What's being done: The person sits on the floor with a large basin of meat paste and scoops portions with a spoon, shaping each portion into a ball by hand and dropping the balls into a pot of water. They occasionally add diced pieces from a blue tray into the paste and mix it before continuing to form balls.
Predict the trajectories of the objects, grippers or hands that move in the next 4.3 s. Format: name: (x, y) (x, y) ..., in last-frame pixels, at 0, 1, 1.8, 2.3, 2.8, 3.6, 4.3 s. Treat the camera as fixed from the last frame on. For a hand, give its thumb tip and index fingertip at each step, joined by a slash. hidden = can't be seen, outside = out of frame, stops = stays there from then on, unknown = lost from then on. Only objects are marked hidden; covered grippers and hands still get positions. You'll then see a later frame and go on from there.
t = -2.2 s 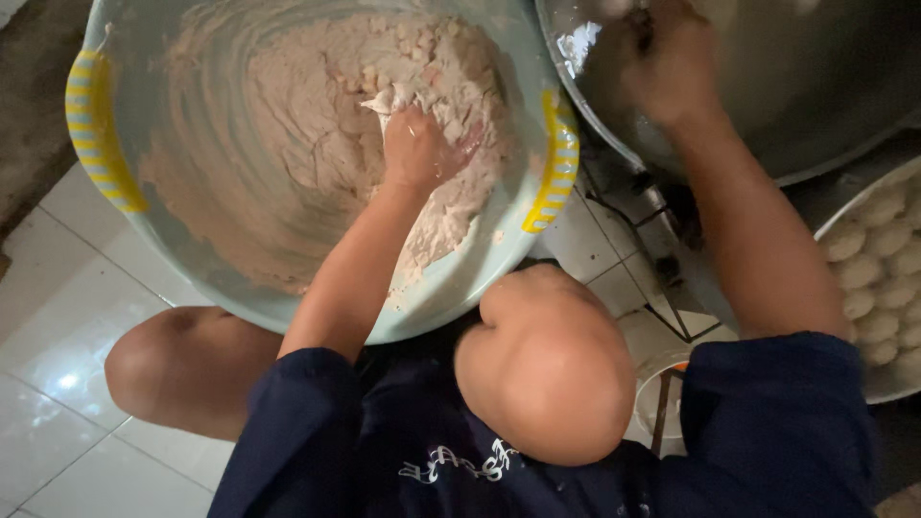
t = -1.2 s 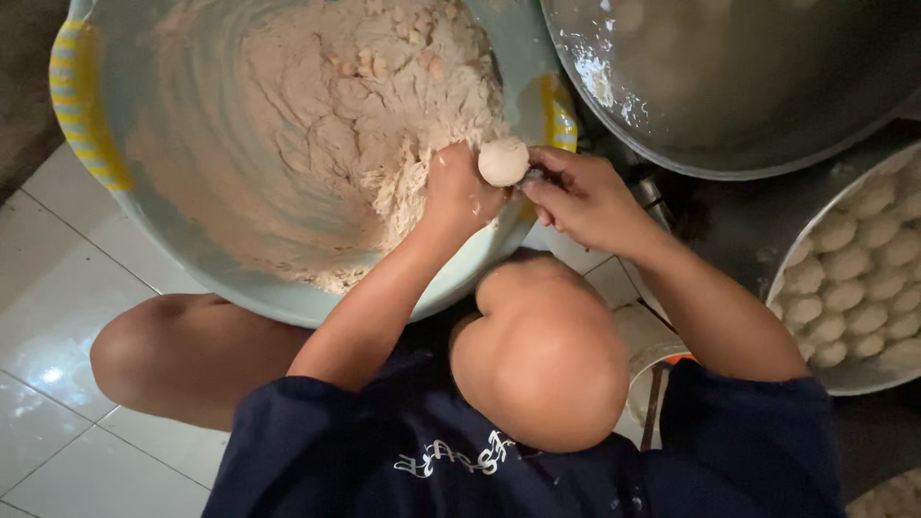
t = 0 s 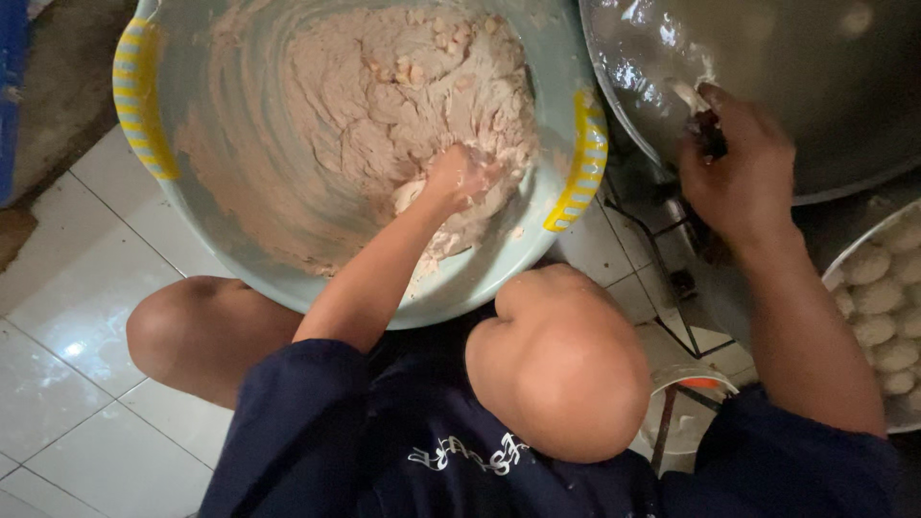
small round scoop spoon: (699, 112) (570, 162) (686, 16) (745, 22) (551, 164) (763, 77) (566, 169)
left hand: (506, 153)/(481, 168) (541, 173)/(528, 159) (491, 150)/(454, 153) (510, 134)/(499, 130) (541, 169)/(535, 159) (462, 91)/(435, 100) (539, 178)/(520, 156)
right hand: (695, 140)/(704, 96) (579, 194)/(581, 154) (683, 32)/(681, 21) (717, 35)/(733, 16) (567, 186)/(565, 143) (756, 97)/(767, 71) (584, 201)/(581, 163)

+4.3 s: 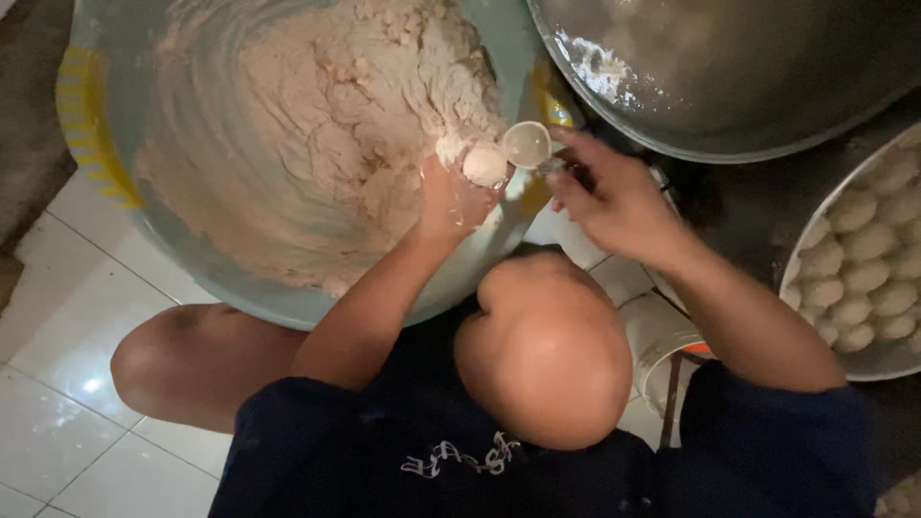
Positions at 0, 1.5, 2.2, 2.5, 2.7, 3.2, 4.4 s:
small round scoop spoon: (535, 150) (542, 136) (539, 123) outside (632, 15) (531, 136) (711, 44)
pale pink meat paste: (377, 101) (377, 104) (387, 120) (390, 110) (385, 98) (377, 93) (388, 106)
meatball: hidden (463, 153) (526, 116) outside hidden hidden hidden
left hand: (512, 163)/(491, 142) (487, 157)/(469, 148) (330, 98)/(319, 92) (397, 145)/(385, 143) (448, 159)/(451, 141) (515, 153)/(504, 143) (441, 113)/(405, 131)
right hand: (558, 181)/(551, 142) (566, 162)/(561, 138) (568, 142)/(549, 107) outside outside (564, 169)/(558, 126) (723, 65)/(700, 43)

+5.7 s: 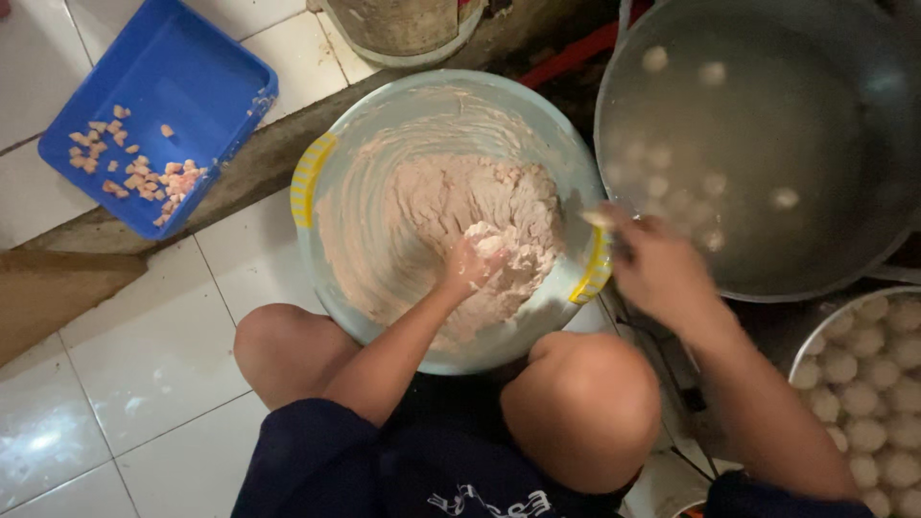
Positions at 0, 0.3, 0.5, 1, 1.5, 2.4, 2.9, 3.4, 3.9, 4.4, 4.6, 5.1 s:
small round scoop spoon: (602, 222) (528, 185) (566, 206) (580, 237) (548, 259) (746, 206) (556, 242) (620, 241) (746, 230) (584, 243) (563, 244) (546, 258)
meatball: hidden hidden hidden hidden hidden hidden (537, 246) (618, 231) hidden hidden hidden hidden
left hand: (513, 248)/(498, 231) (484, 237)/(484, 224) (493, 233)/(487, 222) (542, 252)/(528, 245) (546, 273)/(535, 260) (520, 252)/(500, 255) (542, 260)/(539, 253) (510, 275)/(492, 271) (528, 223)/(526, 215) (550, 258)/(533, 250) (549, 260)/(544, 252) (499, 261)/(485, 237)
right hand: (618, 254)/(613, 205) (555, 229)/(539, 170) (577, 237)/(586, 199) (589, 259)/(594, 242) (565, 265)/(549, 252) (731, 237)/(744, 227) (564, 266)/(567, 226) (633, 255)/(622, 244) (746, 256)/(754, 245) (596, 266)/(599, 242) (571, 271)/(576, 234) (560, 277)/(549, 243)

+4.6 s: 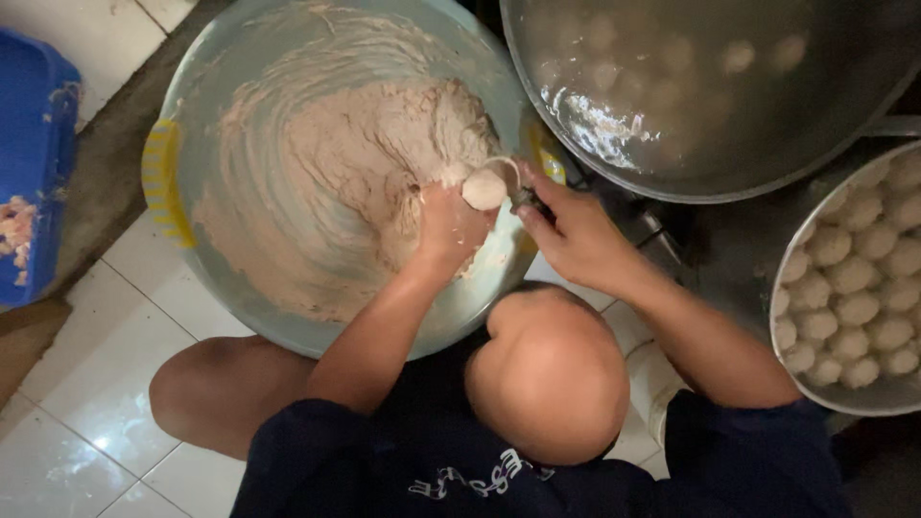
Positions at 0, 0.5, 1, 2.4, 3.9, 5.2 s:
small round scoop spoon: (507, 181) (492, 199) (549, 135) (680, 98) (711, 4) (665, 24)
pale pink meat paste: (400, 158) (408, 169) (418, 182) (419, 173) (420, 173) (430, 183)
meatball: (484, 189) (474, 206) hidden hidden hidden hidden
left hand: (499, 196)/(491, 186) (447, 201)/(423, 176) (375, 158)/(356, 167) (472, 176)/(457, 155) (484, 172)/(491, 178) (465, 116)/(433, 126)
right hand: (523, 214)/(521, 163) (514, 219)/(491, 179) (562, 165)/(542, 112) (676, 125)/(696, 109) (698, 22)/outside (666, 43)/(666, 27)

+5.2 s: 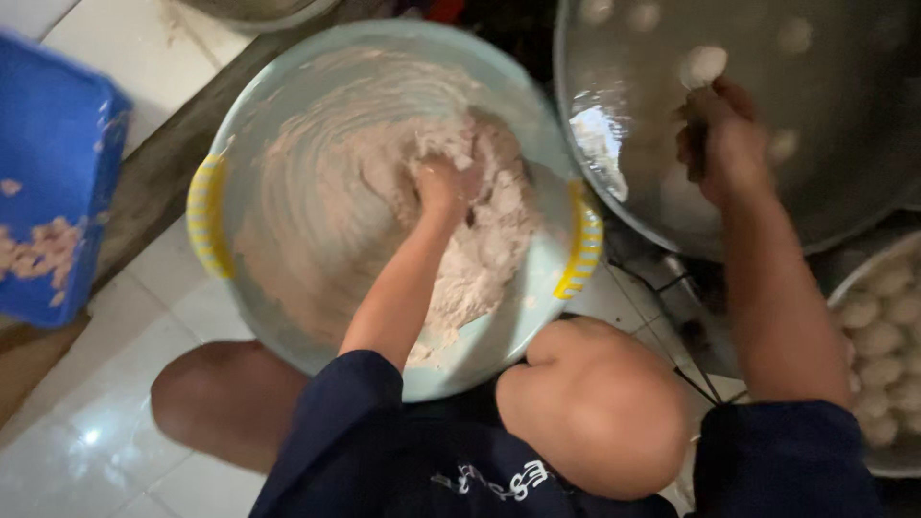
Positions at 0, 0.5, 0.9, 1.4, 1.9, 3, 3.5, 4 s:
small round scoop spoon: (699, 81) (730, 78) (550, 186) (576, 160) (699, 76) (536, 202) (670, 82) (716, 88)
pale pink meat paste: (458, 213) (450, 206) (442, 204) (445, 202) (452, 199) (436, 200) (445, 207) (443, 208)
meatball: hidden hidden (530, 188) (564, 150) (700, 56) hidden hidden hidden
meatball: hidden hidden hidden hidden hidden (525, 195) (672, 67) hidden
left hand: (496, 151)/(463, 157) (518, 177)/(519, 161) (541, 196)/(531, 185) (498, 210)/(471, 203) (513, 221)/(488, 211) (535, 213)/(521, 202) (507, 212)/(489, 207) (483, 156)/(455, 169)
right hand: (701, 100)/(700, 82) (708, 107)/(724, 93) (567, 218)/(563, 177) (589, 181)/(569, 158) (701, 82)/(689, 94) (547, 220)/(535, 192) (679, 109)/(664, 109) (706, 123)/(722, 99)

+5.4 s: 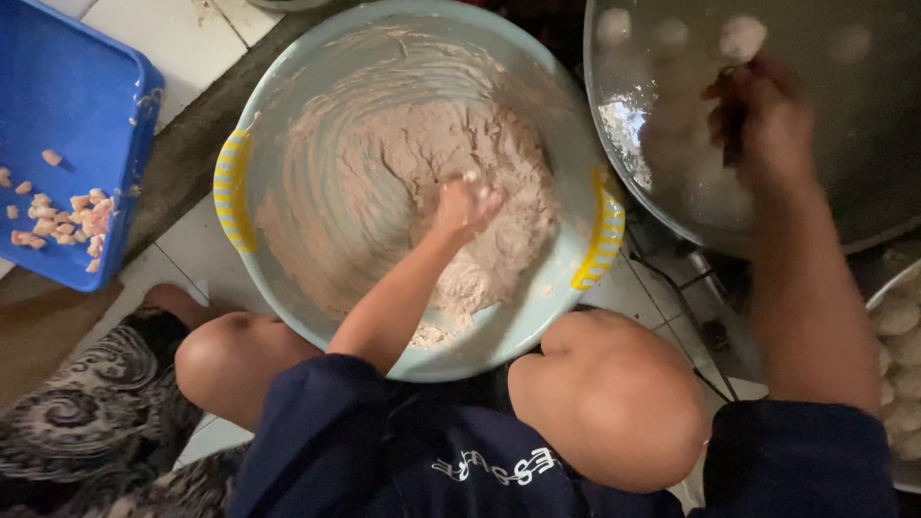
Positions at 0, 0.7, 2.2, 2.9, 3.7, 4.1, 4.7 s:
small round scoop spoon: (738, 55) (666, 148) (732, 67) (551, 192) (634, 171) (555, 188) (547, 183)
meatball: hidden hidden hidden hidden hidden (506, 192) (536, 174)
left hand: (513, 190)/(491, 194) (531, 175)/(523, 173) (544, 163)/(541, 140) (548, 208)/(531, 192) (503, 172)/(497, 159) (531, 193)/(519, 181) (510, 225)/(487, 226)
right hand: (741, 77)/(724, 90) (665, 163)/(671, 135) (713, 97)/(734, 73) (571, 208)/(552, 179) (642, 203)/(646, 172) (579, 216)/(576, 188) (574, 198)/(556, 178)

